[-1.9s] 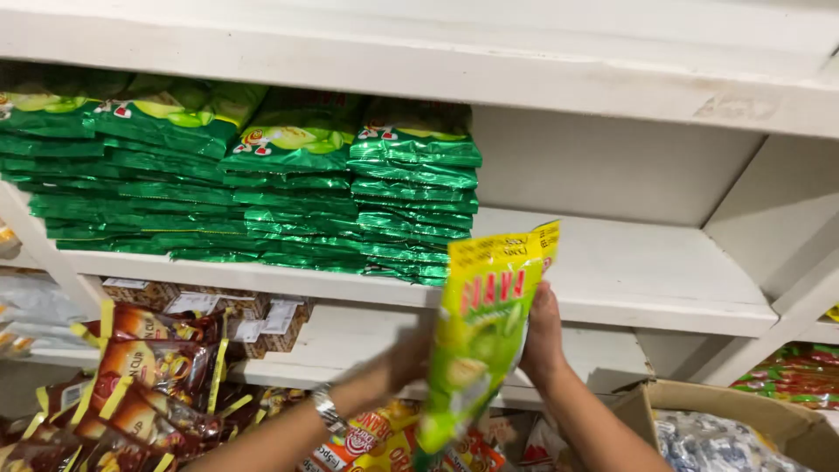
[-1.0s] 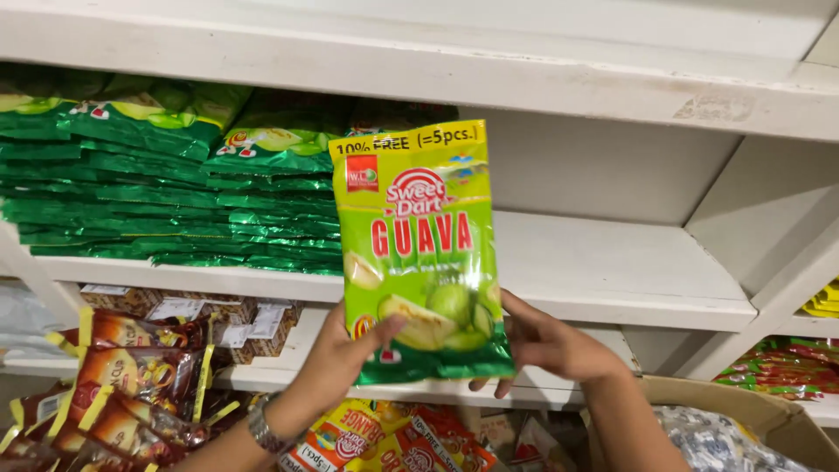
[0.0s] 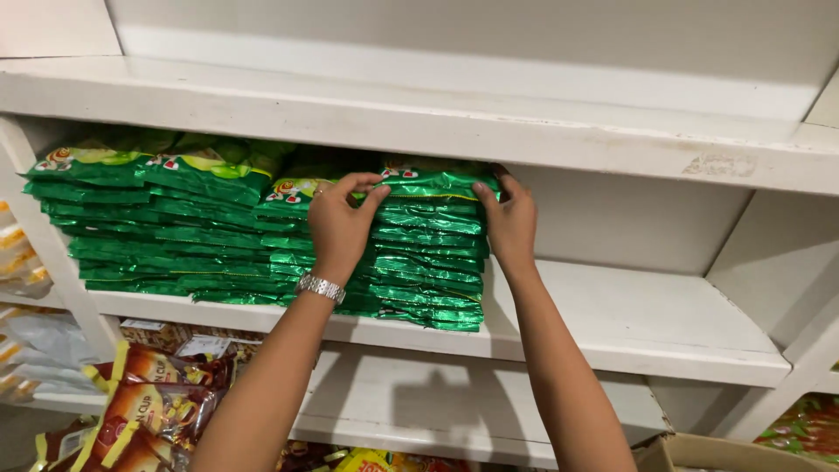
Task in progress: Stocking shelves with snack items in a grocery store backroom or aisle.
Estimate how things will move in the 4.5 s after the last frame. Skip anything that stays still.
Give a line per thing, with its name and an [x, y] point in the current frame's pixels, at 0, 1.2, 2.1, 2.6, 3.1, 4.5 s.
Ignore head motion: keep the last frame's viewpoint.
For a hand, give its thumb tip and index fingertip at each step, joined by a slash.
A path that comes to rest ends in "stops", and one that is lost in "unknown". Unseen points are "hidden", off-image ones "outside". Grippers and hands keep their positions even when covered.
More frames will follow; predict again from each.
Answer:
green guava candy bag: [435, 177] hidden hidden hidden [385, 167] hidden
orange candy bag: [357, 469] [357, 469] [452, 381] [502, 292] [514, 291] [480, 274]
left hand: [386, 188]/[376, 180] [400, 449]/[396, 435] [439, 469]/[443, 432] [500, 338]/[489, 313] [489, 347]/[482, 320] [442, 354]/[461, 328]
right hand: [476, 187]/[491, 168] [442, 337]/[433, 323] [497, 352]/[485, 316] [569, 361]/[561, 344] [555, 297]/[546, 288] [490, 307]/[489, 282]

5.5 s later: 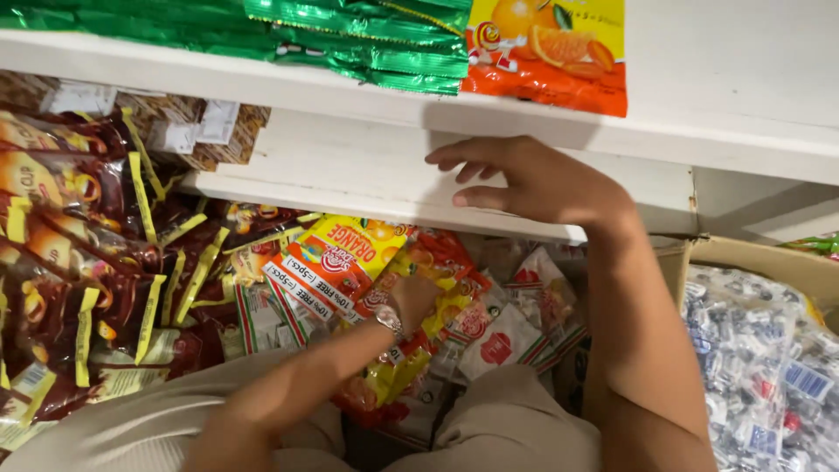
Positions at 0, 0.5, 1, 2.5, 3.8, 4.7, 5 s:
orange candy bag: [422, 319] [462, 307] [495, 136] [539, 10] [546, 12] stops
orange candy bag: hidden hidden hidden [422, 311] [423, 313] [480, 237] [620, 87]
left hand: [427, 301]/[435, 296] [433, 280]/[446, 274] [451, 240]/[467, 234] [464, 116]/[470, 80] [415, 298]/[413, 263] [382, 317]/[355, 313] [574, 329]/[554, 216]
right hand: [459, 199]/[434, 155] [457, 248]/[419, 229] [558, 197]/[538, 164] [573, 43]/[593, 6] [429, 254]/[400, 215] [587, 224]/[563, 197] [697, 129]/[671, 99]

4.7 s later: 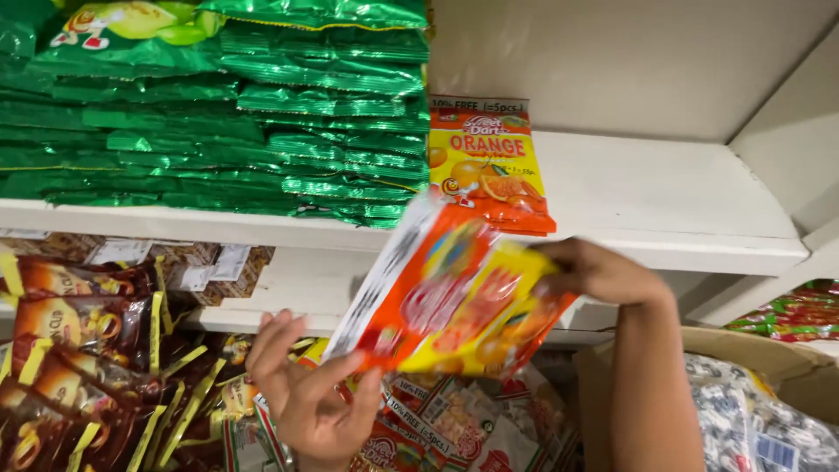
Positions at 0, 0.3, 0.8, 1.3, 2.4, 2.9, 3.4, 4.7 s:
orange candy bag: [452, 299] [527, 198] [497, 180] [472, 155] [457, 180] [457, 180] [457, 180] hidden
orange candy bag: hidden hidden hidden hidden [403, 396] [435, 347] [418, 314] [475, 136]
left hand: [386, 366]/[367, 359] [535, 367]/[500, 279] [440, 223]/[439, 211] [426, 216]/[442, 197] [412, 419]/[410, 409] [409, 351]/[414, 347] [351, 311]/[343, 294] [424, 194]/[426, 174]
right hand: [541, 296]/[521, 279] [595, 220]/[574, 203] [545, 173]/[554, 143] [496, 171]/[508, 138] [462, 282]/[435, 246] [470, 327]/[430, 266] [498, 308]/[478, 291] [515, 127]/[530, 119]

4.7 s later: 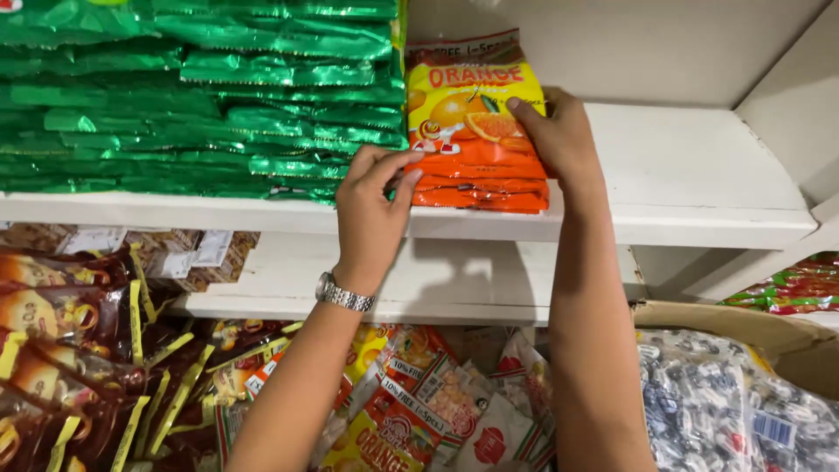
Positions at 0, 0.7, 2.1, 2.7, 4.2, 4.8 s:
orange candy bag: [472, 111] [457, 120] [479, 129] [479, 129] hidden hidden
orange candy bag: [383, 439] [383, 439] [411, 296] [474, 233] [470, 89] [533, 155]
left hand: [418, 173]/[419, 152] [424, 243]/[422, 213] [376, 301]/[375, 305] [462, 371]/[412, 276] [446, 145]/[432, 113] [400, 290]/[400, 279]
right hand: [514, 102]/[530, 93] [488, 143]/[494, 113] [485, 315]/[448, 264] [541, 217]/[527, 208] [527, 109]/[551, 67] [418, 280]/[405, 258]

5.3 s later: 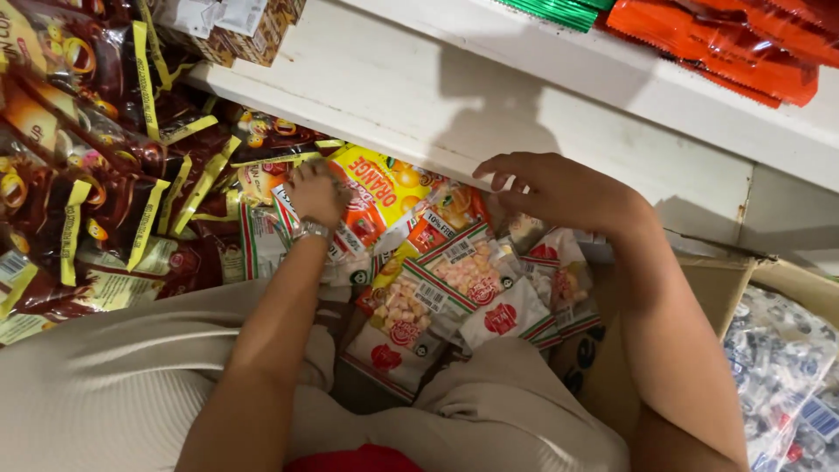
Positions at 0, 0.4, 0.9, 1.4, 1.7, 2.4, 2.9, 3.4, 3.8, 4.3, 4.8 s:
orange candy bag: [367, 197] [379, 232] [441, 236] [647, 162] outside outside outside outside outside stops
orange candy bag: hidden [326, 243] [326, 243] [326, 243] [326, 243] [326, 243] [326, 243] [326, 243] [326, 243] [345, 197] [343, 229]
left hand: [351, 191]/[312, 158] [366, 217]/[365, 187] [426, 213]/[432, 196] [516, 290]/[553, 221] [691, 241]/[686, 204] outside outside outside [423, 139]/[425, 118] [322, 197]/[282, 165] [323, 226]/[325, 190]
right hand: [503, 197]/[481, 177] [465, 224]/[444, 183] [491, 263]/[469, 235] [629, 218]/[614, 179] [721, 266]/[721, 184] outside outside outside [522, 204]/[498, 158] [470, 197]/[452, 182] [446, 229]/[426, 188]

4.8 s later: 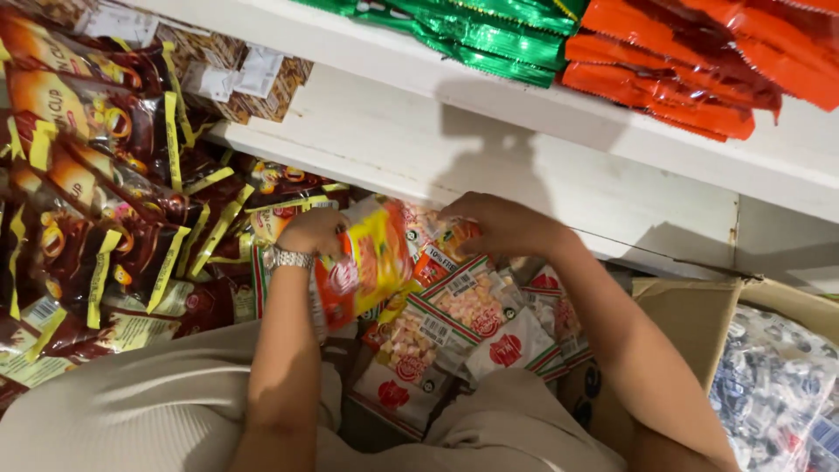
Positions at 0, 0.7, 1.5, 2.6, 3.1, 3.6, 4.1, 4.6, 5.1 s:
orange candy bag: [363, 262] [747, 361] outside outside outside [739, 12] hidden hidden hidden
white marshmallow bag with striped edges: hidden hidden [342, 295] [342, 295] [342, 295] [342, 295] [355, 234] [374, 234] [368, 230]
left hand: [344, 261]/[346, 228] [587, 259]/[608, 214] [808, 166]/outside outside outside [534, 166]/[553, 142] [409, 271]/[415, 262] [405, 280]/[412, 269] [407, 300]/[417, 256]
right hand: [459, 256]/[439, 220] [656, 277]/[647, 241] outside outside outside unknown

